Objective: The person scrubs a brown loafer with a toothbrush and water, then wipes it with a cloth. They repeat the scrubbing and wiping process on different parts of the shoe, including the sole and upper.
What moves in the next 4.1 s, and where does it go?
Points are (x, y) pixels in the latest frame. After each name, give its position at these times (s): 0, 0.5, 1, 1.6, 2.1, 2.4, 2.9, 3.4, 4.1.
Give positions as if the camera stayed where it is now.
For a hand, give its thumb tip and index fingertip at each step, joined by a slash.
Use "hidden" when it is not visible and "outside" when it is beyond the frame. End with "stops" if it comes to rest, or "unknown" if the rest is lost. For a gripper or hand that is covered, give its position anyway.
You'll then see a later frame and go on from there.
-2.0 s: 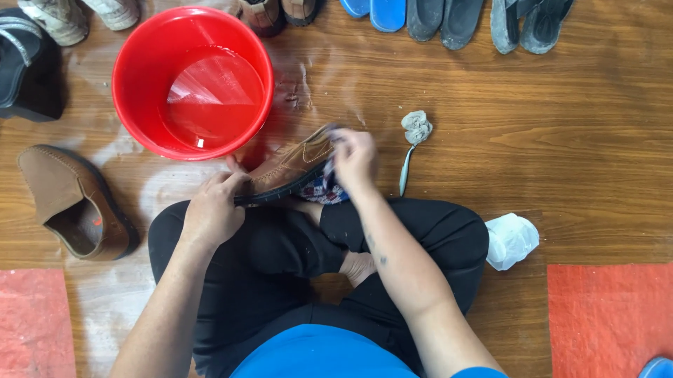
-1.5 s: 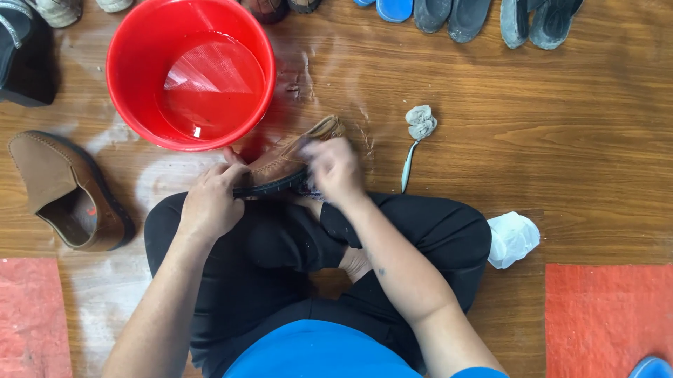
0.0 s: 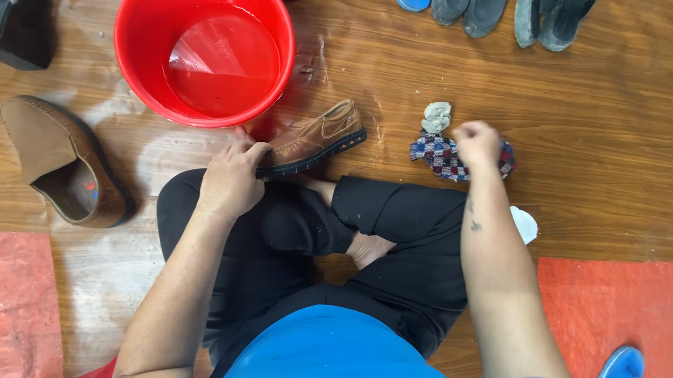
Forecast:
blue and red checkered cloth: (452, 159) (451, 149) (515, 118) stops
pale green toothbrush: hidden hidden (444, 161) (497, 87) (335, 142) (346, 133) (324, 152) (336, 139) (343, 131)
left hand: (263, 182)/(269, 148) (259, 185)/(269, 148) (266, 182)/(268, 148) (277, 183)/(270, 147) (295, 167)/(277, 135) (299, 166)/(278, 136) stops
right hand: (455, 129)/(461, 128) (455, 131)/(460, 133) (436, 135)/(445, 136) (475, 107)/(482, 110) (345, 154)/(342, 147) (358, 147)/(356, 141) (336, 159)/(335, 159) (345, 147)/(344, 143) (346, 154)/(347, 118)

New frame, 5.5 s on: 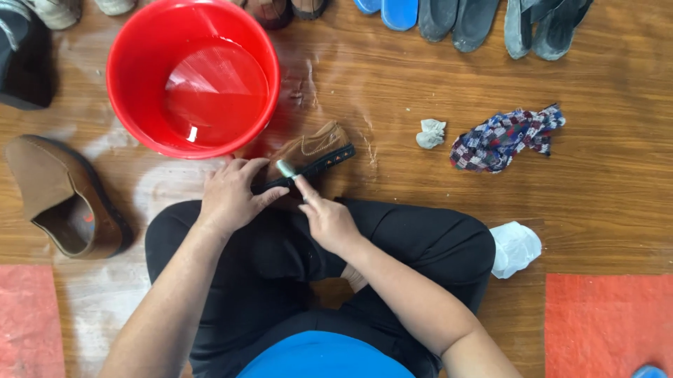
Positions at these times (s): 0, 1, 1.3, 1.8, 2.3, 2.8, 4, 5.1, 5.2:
brown leather loafer: (299, 158) (297, 158) (297, 157) (297, 159) (295, 163) (292, 163) (289, 170) stops
pale green toothbrush: (298, 181) (301, 173) (288, 185) (332, 150) (290, 181) (281, 189) (305, 173) (337, 163) (340, 164)
left hand: (286, 189)/(267, 162) (286, 189)/(267, 161) (286, 190)/(268, 161) (286, 188)/(267, 161) (262, 154)/(251, 143) (266, 206)/(253, 164) (260, 171)/(261, 174) (272, 192)/(246, 166) (271, 202)/(244, 162)
right hand: (300, 205)/(293, 173) (309, 196)/(300, 170) (299, 210)/(288, 182) (332, 176)/(330, 141) (298, 206)/(286, 175) (293, 217)/(280, 186) (298, 201)/(295, 160) (341, 192)/(336, 155) (345, 194)/(338, 156)

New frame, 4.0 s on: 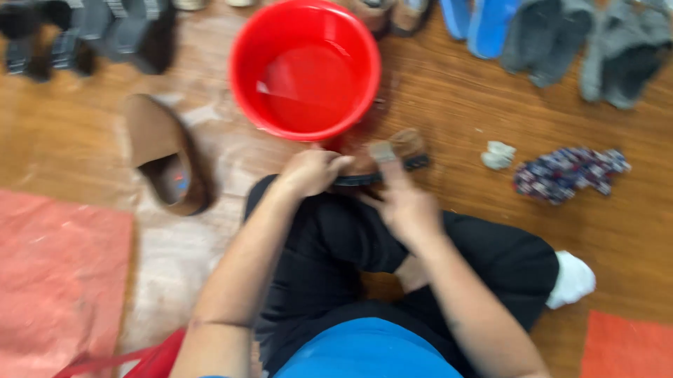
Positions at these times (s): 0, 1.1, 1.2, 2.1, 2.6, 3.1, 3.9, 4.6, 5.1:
pale green toothbrush: (389, 166) (418, 163) (422, 164) (355, 201) (394, 179) (400, 179) (378, 190) (366, 177) (358, 188)
left hand: (351, 157)/(343, 162) (360, 177)/(332, 152) (358, 186)/(332, 148) (340, 201)/(353, 129) (341, 200)/(352, 126) (340, 159)/(324, 119) (340, 185)/(338, 146) (334, 193)/(337, 148) (334, 193)/(335, 148)
right hand: (378, 191)/(381, 154) (417, 190)/(419, 155) (421, 192)/(421, 157) (364, 229)/(357, 195) (390, 202)/(393, 168) (403, 197)/(402, 180) (383, 209)/(380, 182) (370, 191)/(365, 166) (362, 206)/(354, 179)

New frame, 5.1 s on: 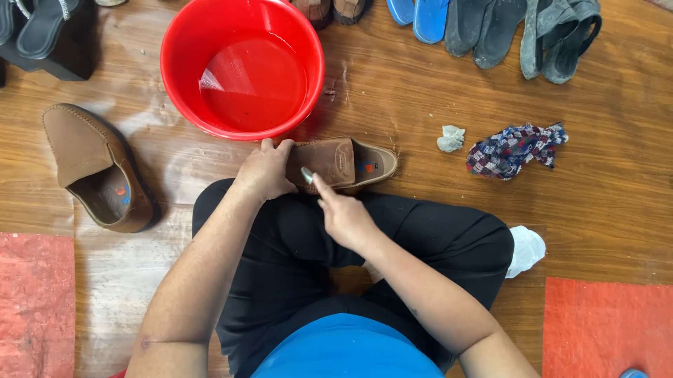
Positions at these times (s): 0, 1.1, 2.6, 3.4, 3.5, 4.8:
brown leather loafer: (333, 165) (337, 161) (340, 150) stops
pale green toothbrush: (317, 185) (376, 160) (362, 166) (392, 142) (384, 141) (345, 162)
left hand: (293, 192)/(290, 145) (320, 184)/(291, 154) (305, 144)/(279, 154) (310, 177)/(301, 145) (310, 177)/(301, 146) (308, 182)/(296, 145)
right hand: (323, 203)/(312, 175) (374, 186)/(378, 155) (376, 177)/(373, 175) (393, 158)/(392, 157) (391, 159)/(389, 156) (356, 183)/(353, 182)

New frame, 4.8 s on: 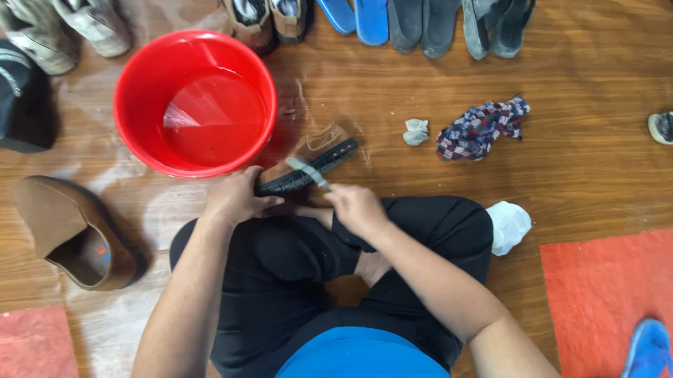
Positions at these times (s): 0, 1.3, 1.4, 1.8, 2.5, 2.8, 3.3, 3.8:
pale green toothbrush: (314, 175) (341, 159) (366, 145) (369, 142) (348, 145) (353, 142) (338, 149) (339, 150)
left hand: (281, 203)/(262, 169) (280, 201)/(265, 170) (280, 200)/(264, 171) (283, 201)/(264, 171) (319, 175)/(298, 147) (331, 167)/(299, 134) (332, 170)/(308, 141) (329, 177)/(298, 136)
right hand: (330, 193)/(327, 192) (356, 177)/(351, 177) (374, 163)/(374, 159) (378, 160)/(378, 159) (365, 160)/(357, 148) (367, 159)/(358, 149) (352, 168)/(340, 162) (352, 168)/(341, 155)

